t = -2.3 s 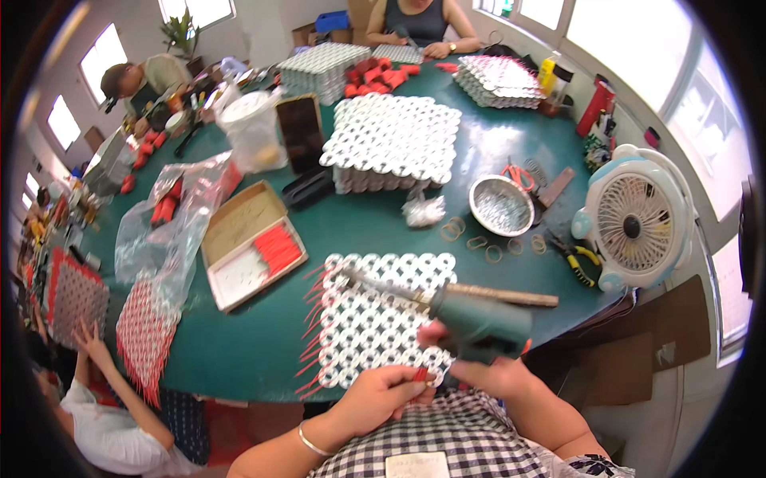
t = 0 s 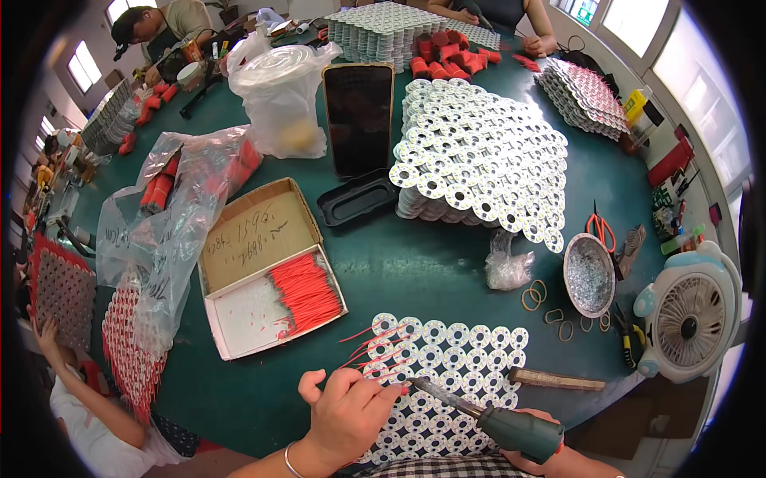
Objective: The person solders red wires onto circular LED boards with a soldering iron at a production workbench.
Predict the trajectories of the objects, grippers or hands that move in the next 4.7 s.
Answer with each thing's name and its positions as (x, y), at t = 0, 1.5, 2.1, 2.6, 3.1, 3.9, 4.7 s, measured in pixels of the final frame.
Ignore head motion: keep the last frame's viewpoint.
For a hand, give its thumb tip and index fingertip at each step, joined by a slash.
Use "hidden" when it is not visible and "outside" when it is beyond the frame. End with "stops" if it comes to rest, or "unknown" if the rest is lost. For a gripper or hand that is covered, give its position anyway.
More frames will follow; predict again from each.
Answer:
green soldering iron gun: (509, 429) (500, 434) (523, 429) (507, 434) (503, 434) (500, 443) (488, 446)
small bunch of red wires: (402, 390) (392, 401) (394, 408) (397, 405) (397, 403) (387, 416) (386, 415)
left hand: (388, 399)/(394, 390) (382, 407)/(384, 403) (384, 413)/(388, 410) (385, 412)/(389, 409) (385, 411)/(388, 408) (378, 425)/(383, 423) (375, 423)/(381, 418)
right hand: (497, 446)/(500, 426) (494, 455)/(498, 431) (513, 451)/(511, 422) (499, 457)/(505, 429) (498, 456)/(501, 433) (491, 467)/(487, 445) (478, 472)/(499, 436)

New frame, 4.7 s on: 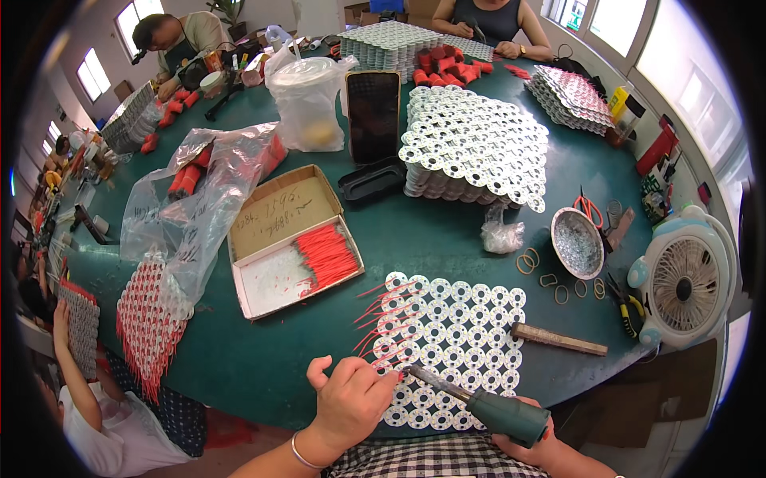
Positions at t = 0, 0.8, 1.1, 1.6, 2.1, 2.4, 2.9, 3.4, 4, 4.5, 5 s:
green soldering iron gun: (498, 412) (510, 421) (503, 421) (517, 422) (505, 427) (502, 427) (504, 425) (517, 425) (504, 432) (501, 431) (521, 423)
small bunch of red wires: (397, 376) (401, 384) (404, 382) (403, 381) (394, 400) (395, 395) (393, 393) (380, 410) (397, 400) (398, 400) (382, 402)
left hand: (387, 387)/(393, 379) (389, 394)/(398, 389) (391, 392)/(399, 387) (392, 392)/(400, 387) (378, 404)/(386, 400) (381, 405)/(390, 399) (381, 404)/(389, 397) (365, 409)/(370, 407) (387, 410)/(394, 406) (387, 409)/(395, 402) (369, 409)/(376, 406)
right hand: (489, 442)/(508, 400) (505, 442)/(504, 415) (494, 443)/(495, 418) (499, 443)/(495, 423) (497, 447)/(497, 419) (492, 452)/(490, 426) (491, 447)/(491, 424) (509, 448)/(504, 420) (497, 451)/(503, 426) (496, 453)/(500, 426) (512, 444)/(505, 417)

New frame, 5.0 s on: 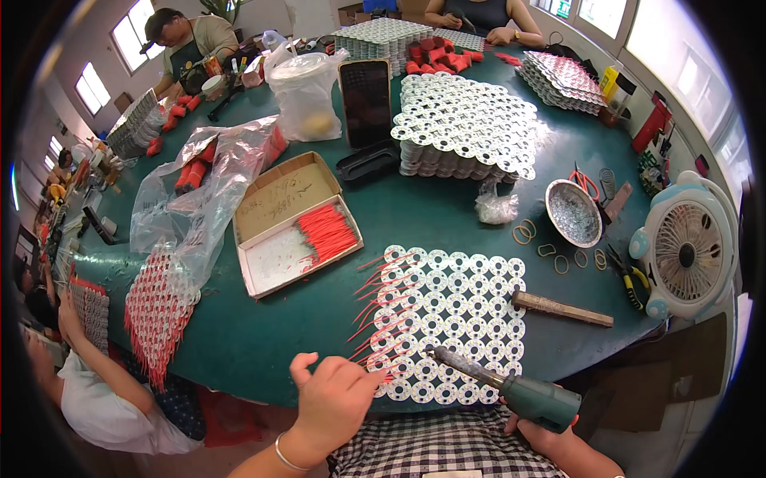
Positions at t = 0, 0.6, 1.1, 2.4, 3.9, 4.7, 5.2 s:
green soldering iron gun: (530, 399) (508, 413) (505, 415) (527, 397) (531, 410) (511, 418) (528, 407)
small bunch of red wires: (385, 378) (391, 389) (391, 388) (394, 383) (399, 399) stops
left hand: (372, 385)/(380, 382) (381, 399)/(389, 394) (384, 397)/(389, 392) (385, 385)/(389, 380) (384, 401)/(395, 399) stops
right hand: (522, 422)/(513, 393) (501, 438)/(501, 410) (502, 436)/(499, 409) (517, 423)/(511, 392) (521, 435)/(514, 414) (508, 441)/(511, 410) (514, 434)/(510, 404)

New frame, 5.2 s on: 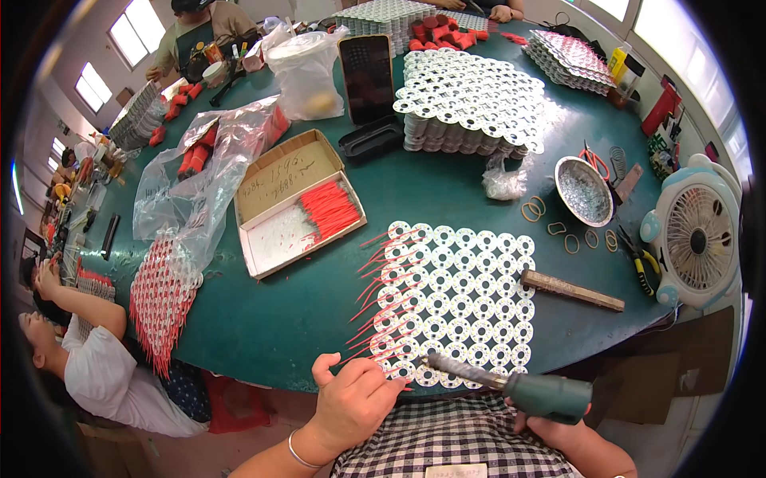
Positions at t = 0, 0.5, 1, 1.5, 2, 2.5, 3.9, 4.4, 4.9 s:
green soldering iron gun: (537, 394) (585, 307) (579, 258) (547, 297) (542, 297) (558, 301) (555, 312) (542, 321) (538, 316)
small bunch of red wires: (405, 386) (406, 336) (438, 251) (440, 247) (439, 247) (440, 246) (443, 255) (438, 269) (437, 268)
left hand: (392, 390)/(399, 384) (391, 344)/(398, 337) (429, 259)/(433, 253) (429, 257)/(437, 248) (430, 255)/(438, 248) (436, 258)/(438, 251) (435, 262)/(438, 258) (425, 282)/(436, 271) (426, 277)/(436, 272)
right hand: (523, 423)/(519, 390) (583, 343)/(570, 315) (578, 297)/(561, 259) (542, 322)/(534, 297) (540, 323)/(536, 293) (548, 324)/(546, 302) (535, 335)/(542, 305) (532, 345)/(539, 312) (528, 344)/(536, 304)

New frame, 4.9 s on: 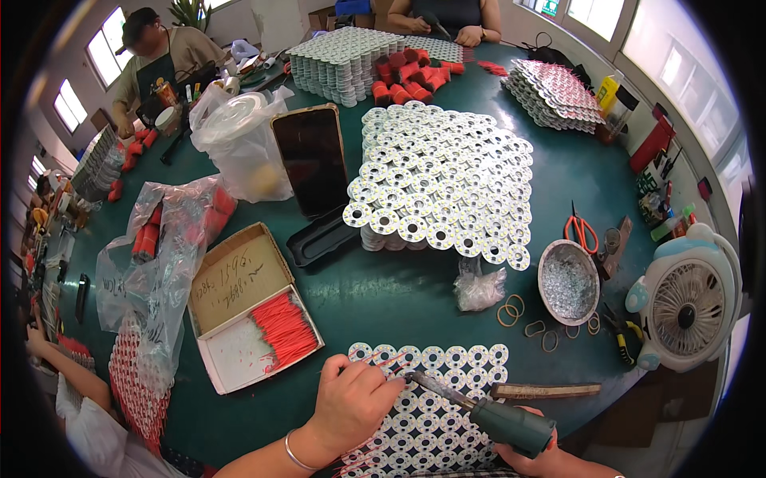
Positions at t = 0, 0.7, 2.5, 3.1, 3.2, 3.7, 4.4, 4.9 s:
green soldering iron gun: (503, 422) (519, 422) (508, 424) (633, 378) (625, 368) (538, 413) (507, 437) (516, 439)
small bunch of red wires: (400, 381) (404, 390) (405, 386) (401, 383) (401, 382) (392, 403) stops
left hand: (389, 391)/(398, 385) (391, 399)/(402, 393) (394, 395)/(405, 390) (393, 392)/(400, 390) (391, 390)/(398, 388) (379, 413)/(387, 407) (389, 410)/(396, 405) (389, 410)/(396, 405)
right hand: (492, 446)/(502, 411) (509, 447)/(505, 427) (502, 450)/(513, 415) (597, 400)/(606, 372) (600, 386)/(609, 361) (526, 439)/(521, 413) (496, 457)/(501, 433) (498, 458)/(508, 425)

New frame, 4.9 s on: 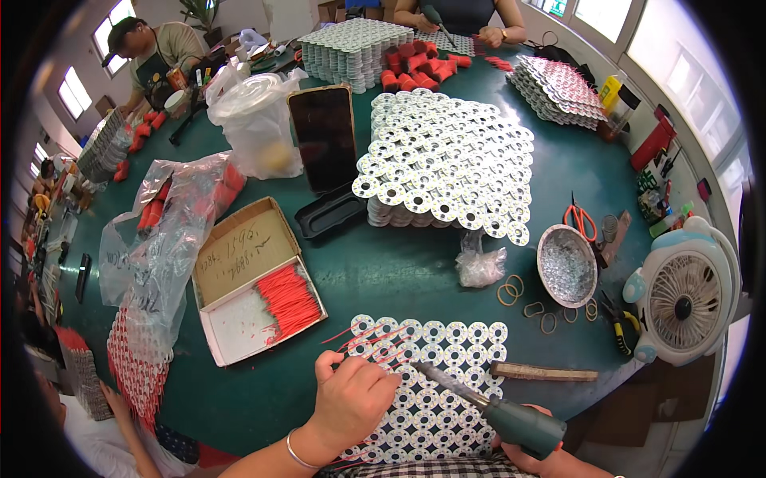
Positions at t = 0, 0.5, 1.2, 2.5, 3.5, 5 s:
green soldering iron gun: (515, 422) (502, 424) (520, 414) (549, 375) (551, 349) (557, 350)
left hand: (389, 388)/(396, 382) (388, 387)/(394, 381) (388, 387)/(395, 381) (398, 389)/(400, 386) (288, 275)/(293, 271) (305, 387)/(307, 371)
right hand: (496, 441)/(507, 407) (487, 449)/(503, 407) (507, 440)/(509, 408) (529, 410)/(522, 383) (539, 382)/(522, 361) (546, 379)/(538, 353)

